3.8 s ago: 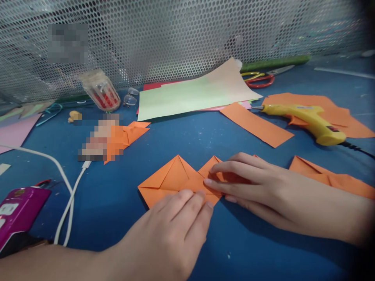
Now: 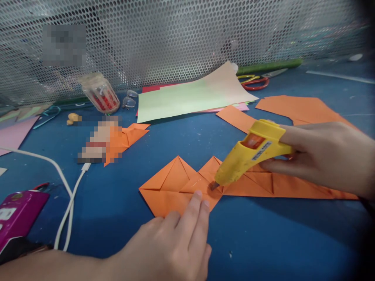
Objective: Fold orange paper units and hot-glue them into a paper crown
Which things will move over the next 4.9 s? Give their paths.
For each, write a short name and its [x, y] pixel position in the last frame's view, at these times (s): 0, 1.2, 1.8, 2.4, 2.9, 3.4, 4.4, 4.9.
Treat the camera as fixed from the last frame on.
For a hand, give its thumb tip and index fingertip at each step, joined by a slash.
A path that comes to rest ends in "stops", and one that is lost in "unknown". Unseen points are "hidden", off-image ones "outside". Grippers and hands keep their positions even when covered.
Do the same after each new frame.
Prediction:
yellow hot glue gun: hidden [250, 155] [256, 149] [263, 146] [254, 150] [257, 155] [256, 150] [253, 150]

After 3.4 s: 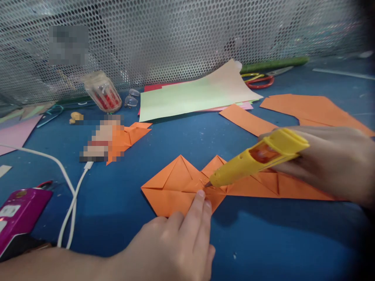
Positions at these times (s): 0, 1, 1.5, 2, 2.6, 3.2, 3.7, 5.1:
yellow hot glue gun: [262, 155] [262, 150] [258, 150] [247, 155] [242, 156] [235, 161] [241, 152] [244, 153]
right hand: [264, 159]/[265, 153] [267, 156]/[273, 151] [267, 155]/[271, 150] [254, 161]/[258, 158] [248, 159]/[251, 154] [244, 164]/[226, 153] [245, 155]/[240, 149] [251, 151]/[234, 129]

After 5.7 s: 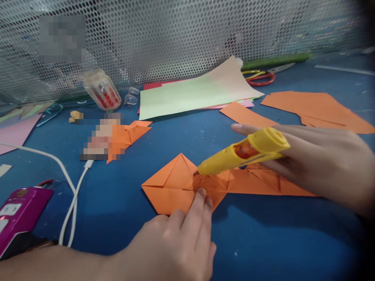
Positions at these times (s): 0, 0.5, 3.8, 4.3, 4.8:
yellow hot glue gun: [245, 152] [244, 143] hidden hidden [289, 101]
right hand: [254, 148]/[237, 130] [258, 148]/[252, 144] unknown

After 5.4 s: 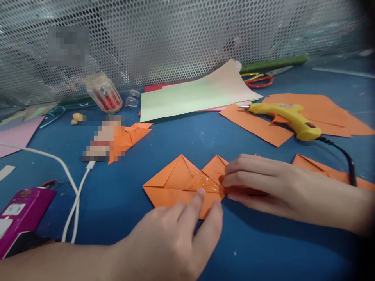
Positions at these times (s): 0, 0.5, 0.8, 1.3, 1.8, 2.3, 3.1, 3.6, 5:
folded orange paper unit: [179, 182] [180, 180] [186, 175] [189, 174] [193, 176] [195, 177] [196, 178] [200, 186] [180, 167]
left hand: [198, 224]/[215, 206] [199, 215]/[207, 204] [168, 198]/[178, 193] [182, 176]/[178, 192] [195, 172]/[182, 181] [186, 173]/[189, 172] [186, 173]/[191, 175] [201, 178]/[206, 184] [239, 276]/[205, 185]
right hand: [232, 192]/[225, 193] [244, 192]/[227, 204] [242, 191]/[227, 200] [242, 191]/[228, 198] [235, 189]/[229, 195] [232, 190]/[227, 192] [232, 192]/[219, 192] [234, 192]/[211, 194] [235, 199]/[201, 191]

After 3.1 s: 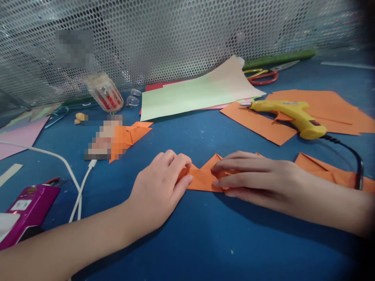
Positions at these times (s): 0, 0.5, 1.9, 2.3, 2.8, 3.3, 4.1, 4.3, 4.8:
yellow hot glue gun: [295, 113] [295, 113] [295, 113] [295, 113] [295, 113] [290, 110] [287, 96] [262, 112] [258, 122]
orange zigzag paper crown strip: [305, 163] [305, 163] [305, 163] [305, 163] [305, 163] [305, 163] [311, 195] [302, 191] [320, 146]
folded orange paper unit: [195, 177] [198, 185] [178, 166] [178, 166] [178, 166] [178, 166] [206, 179] [211, 182] [204, 179]
left hand: [185, 172]/[189, 174] [198, 177]/[205, 183] [234, 273]/[203, 184] [231, 259]/[205, 186] [234, 270]/[212, 183] [233, 253]/[186, 183] [221, 243]/[216, 204] [230, 257]/[223, 209] [172, 168]/[164, 161]
right hand: [230, 191]/[217, 191] [231, 191]/[209, 193] [233, 198]/[199, 189] [232, 196]/[205, 192] [227, 190]/[205, 174] [267, 127]/[308, 126] [270, 114]/[278, 122] [257, 133]/[262, 140] [241, 142]/[239, 143]

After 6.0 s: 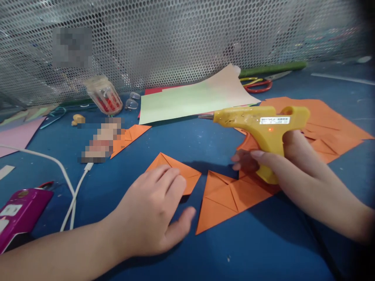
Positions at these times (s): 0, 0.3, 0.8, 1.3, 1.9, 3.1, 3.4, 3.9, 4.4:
yellow hot glue gun: [267, 127] [247, 138] [254, 130] [257, 125] [257, 128] stops
orange zigzag paper crown strip: [313, 147] [306, 156] [321, 163] [333, 167] [326, 163] [274, 187] stops
folded orange paper unit: [217, 201] [216, 199] [223, 182] [218, 174] [212, 184] [212, 175] stops
folded orange paper unit: [175, 172] [167, 172] [163, 178] [182, 186] [180, 186] [189, 198] stops
left hand: [192, 203]/[184, 191] [212, 227]/[188, 195] [198, 210]/[183, 209] [201, 219]/[201, 219] [212, 227]/[221, 213] [192, 189]/[196, 182] [189, 180]/[196, 189] [187, 192]/[194, 183] [184, 196]/[192, 187]
right hand: [244, 148]/[249, 139] [238, 157]/[239, 145] [244, 149]/[246, 142] [246, 144]/[247, 140] [244, 146]/[242, 137] [247, 144]/[244, 138] stops

